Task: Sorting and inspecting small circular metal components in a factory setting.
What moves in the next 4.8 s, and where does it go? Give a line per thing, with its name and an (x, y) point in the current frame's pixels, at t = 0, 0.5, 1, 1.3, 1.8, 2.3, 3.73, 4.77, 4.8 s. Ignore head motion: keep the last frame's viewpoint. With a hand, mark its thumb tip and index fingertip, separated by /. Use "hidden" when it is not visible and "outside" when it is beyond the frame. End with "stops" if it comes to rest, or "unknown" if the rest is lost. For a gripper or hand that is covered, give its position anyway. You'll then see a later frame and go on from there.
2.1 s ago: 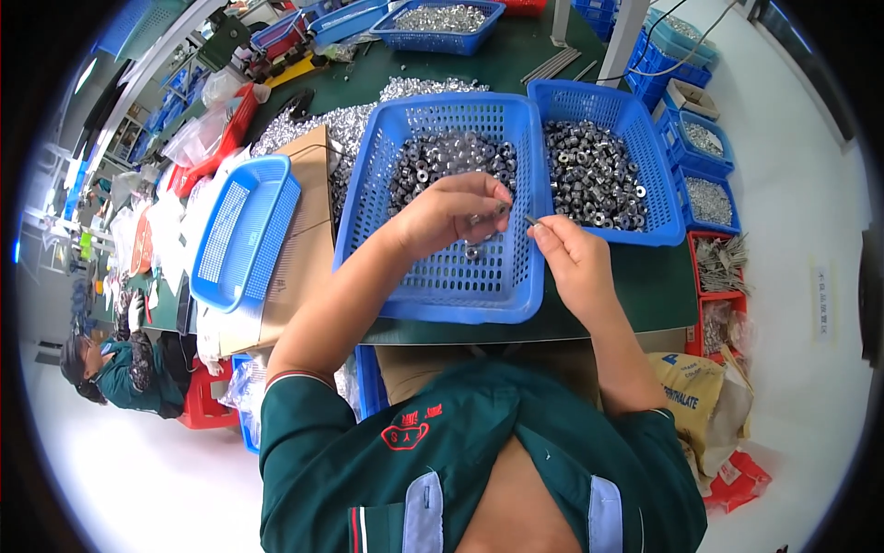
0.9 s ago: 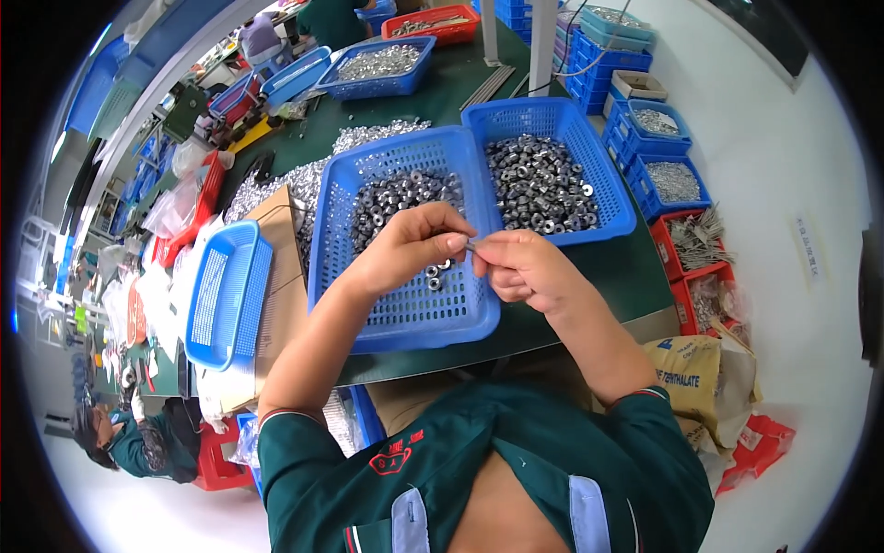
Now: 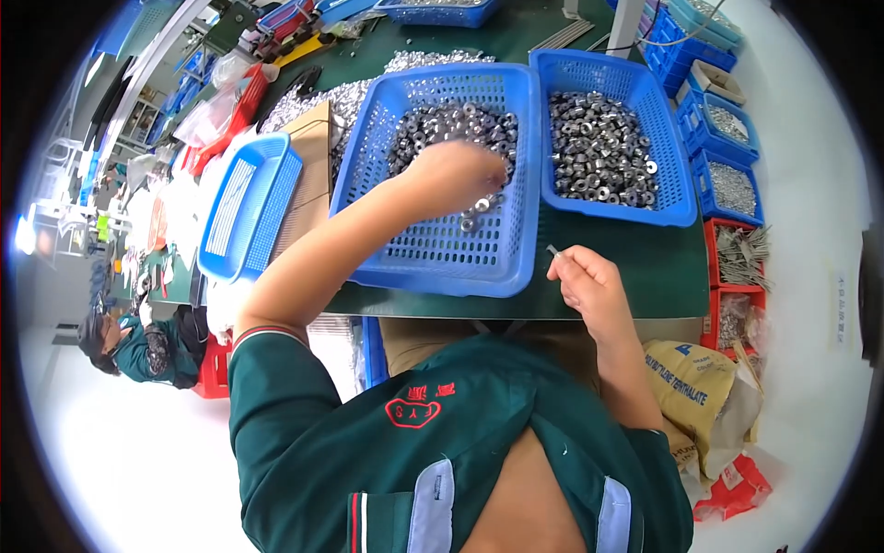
thin metal gauge pin: (552, 250) (540, 243) (498, 212) (483, 204) (488, 181) (502, 197) (484, 190) (513, 213) (511, 209)
small round metal nut: hidden hidden (489, 206) (476, 197) (481, 176) hidden hidden hidden hidden
left hand: (496, 188)/(500, 179) (476, 231)/(477, 219) (488, 188)/(493, 203) (479, 182)/(477, 194) (466, 167)/(470, 163) (476, 223)/(476, 208) (479, 171)/(487, 185) (487, 165)/(496, 166) (489, 165)/(498, 169)
right hand: (560, 259)/(555, 278) (543, 251)/(540, 269) (502, 223)/(513, 227) (490, 218)/(504, 220) (495, 185)/(494, 212) (508, 209)/(504, 229) (485, 195)/(499, 210) (516, 221)/(521, 228) (515, 219)/(521, 226)

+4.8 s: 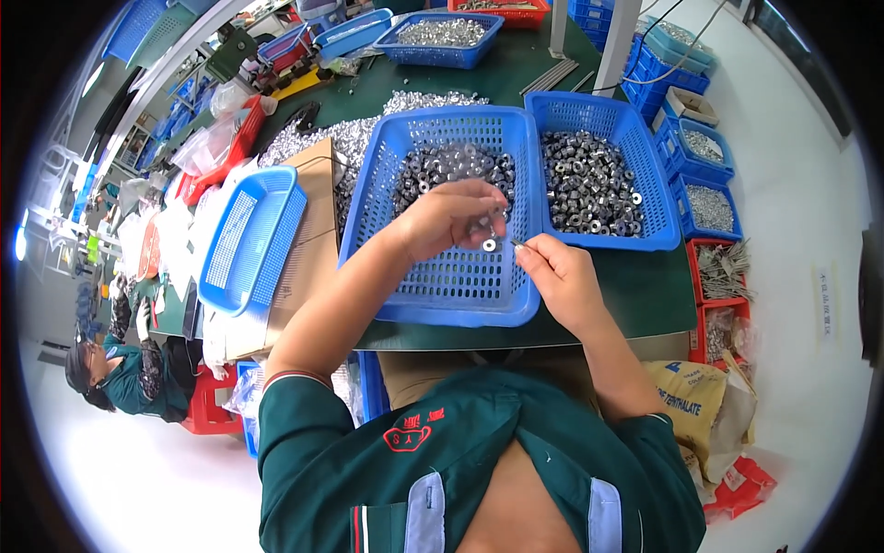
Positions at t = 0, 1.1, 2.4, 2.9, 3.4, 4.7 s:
thin metal gauge pin: (515, 243) (521, 231) (584, 280) (586, 284) (587, 281) (491, 222)
small round metal nut: (499, 210) (515, 228) hidden hidden hidden hidden
left hand: (493, 203)/(501, 206) (515, 220)/(515, 222) (552, 134)/(555, 125) (486, 249)/(497, 229) (487, 251)/(496, 239) (489, 204)/(482, 218)
right hand: (519, 252)/(524, 259) (521, 234)/(521, 258) (586, 284)/(594, 292) (587, 287)/(594, 292) (588, 285)/(596, 289) (497, 230)/(512, 237)

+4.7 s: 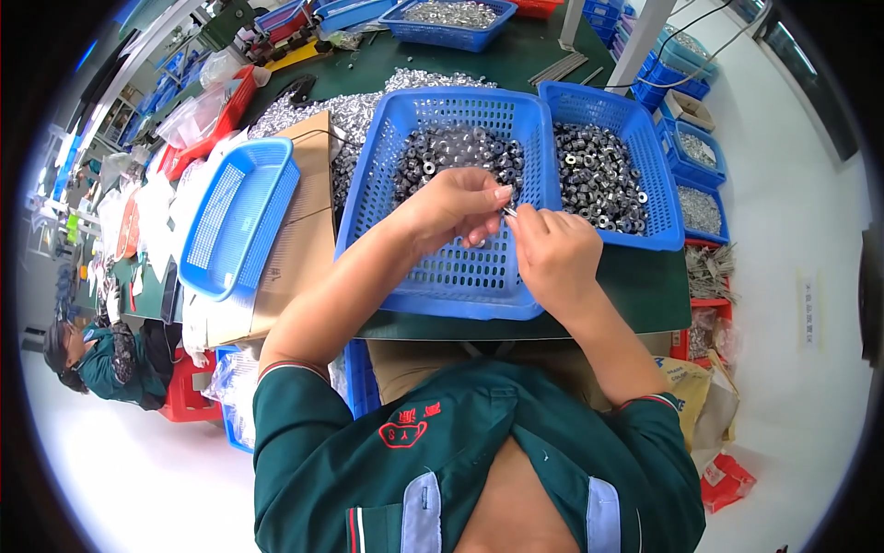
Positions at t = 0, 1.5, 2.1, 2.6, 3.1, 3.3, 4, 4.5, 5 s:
thin metal gauge pin: (510, 212) (503, 182) (492, 193) (500, 190) (500, 190) (498, 189) (498, 188) (504, 190) (503, 194)
left hand: (509, 193)/(499, 207) (490, 181)/(497, 170) (488, 177)/(483, 184) (489, 173)/(485, 180) (474, 222)/(479, 208) (469, 220)/(474, 211) (489, 165)/(496, 171) (496, 174)/(496, 182) (497, 176)/(493, 184)
right hand: (515, 221)/(530, 229) (504, 195)/(507, 189) (499, 199)/(506, 200) (499, 195)/(513, 207) (502, 193)/(509, 202) (502, 193)/(508, 202) (504, 194)/(509, 200) (506, 196)/(514, 205) (505, 198)/(517, 208)

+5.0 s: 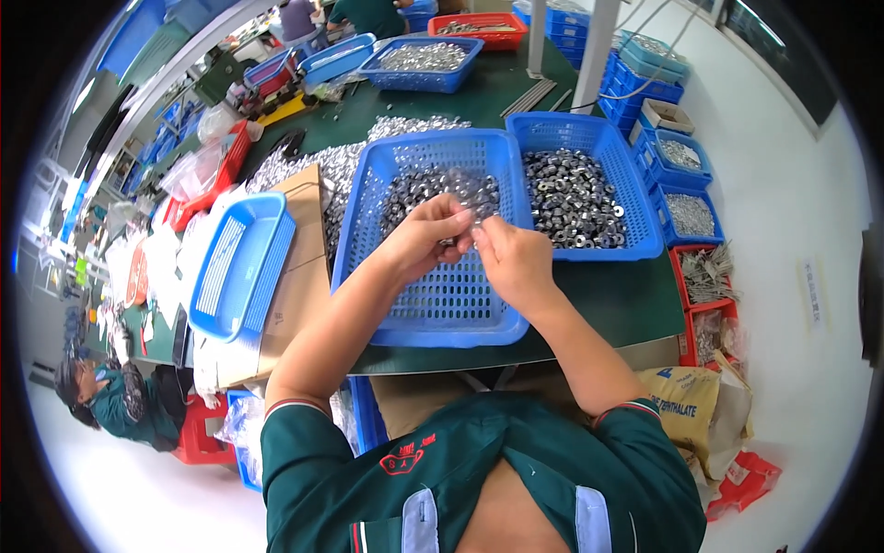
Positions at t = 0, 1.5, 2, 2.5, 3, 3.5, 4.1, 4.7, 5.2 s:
left hand: (468, 212)/(465, 220) (447, 252)/(458, 248) (466, 223)/(467, 221) (462, 217)/(471, 213) (467, 215)/(466, 227) (454, 246)/(466, 239) (470, 231)/(465, 225) (457, 217)/(462, 209) (462, 210)/(470, 221)

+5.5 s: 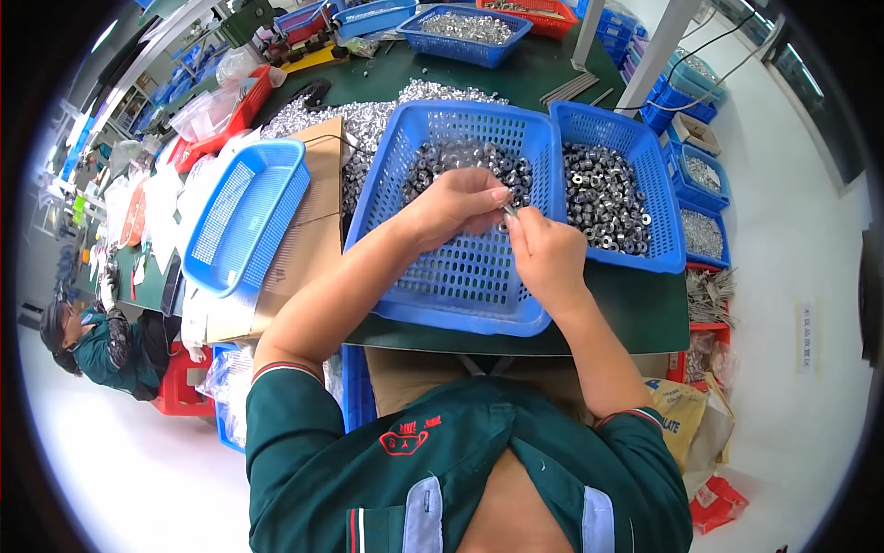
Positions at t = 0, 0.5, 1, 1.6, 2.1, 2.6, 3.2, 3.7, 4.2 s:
thin metal gauge pin: (510, 212) (517, 204) (512, 205) (511, 204) (509, 211) (507, 206) hidden hidden (536, 193)
left hand: (505, 192)/(502, 204) (492, 187)/(492, 192) (489, 225)/(487, 214) (502, 185)/(502, 189) (503, 194)/(501, 199) (503, 194)/(508, 197) (605, 219)/(609, 214) (589, 146)/(591, 140) (508, 239)/(519, 222)
right hand: (509, 220)/(524, 233) (520, 210)/(527, 219) (516, 209)/(525, 219) (514, 213)/(523, 221) (512, 218)/(525, 228) (505, 217)/(521, 228) (483, 240)/(495, 237) (530, 208)/(529, 212) (537, 202)/(533, 216)

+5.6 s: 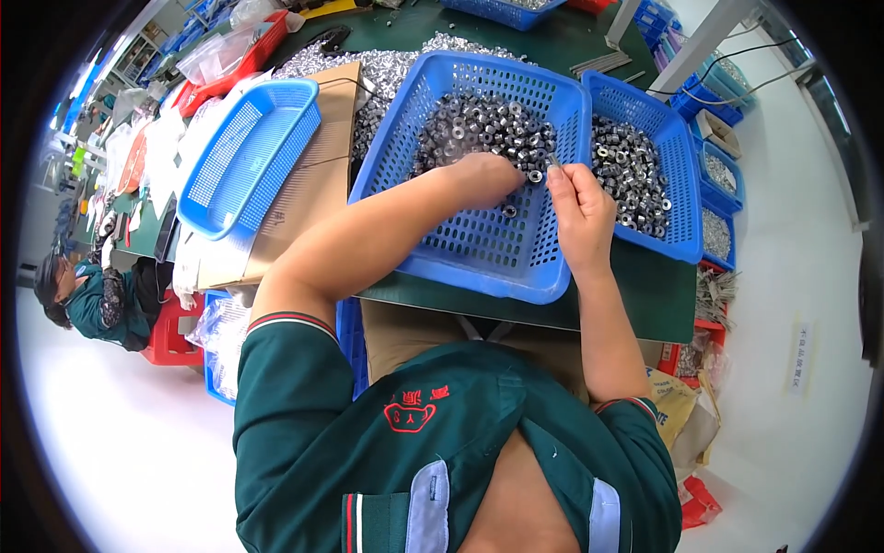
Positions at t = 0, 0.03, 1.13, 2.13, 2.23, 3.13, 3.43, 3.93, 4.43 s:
thin metal gauge pin: (552, 162) (553, 161) (540, 168) (544, 161) (544, 161) (529, 171) (534, 173) (534, 165) (537, 166)
left hand: (500, 195)/(509, 189) (501, 192)/(508, 185) (542, 146)/(531, 158) (509, 222)/(517, 211) (513, 215)/(520, 206) (533, 152)/(518, 160) (539, 154)/(527, 160) (501, 187)/(497, 180) (526, 162)/(518, 166)
right hand: (551, 171)/(555, 184) (551, 171)/(555, 183) (538, 177)/(545, 189) (547, 164)/(541, 183) (545, 164)/(540, 182) (531, 179)/(543, 191) (535, 178)/(543, 191) (536, 170)/(538, 182) (538, 169)/(540, 180)

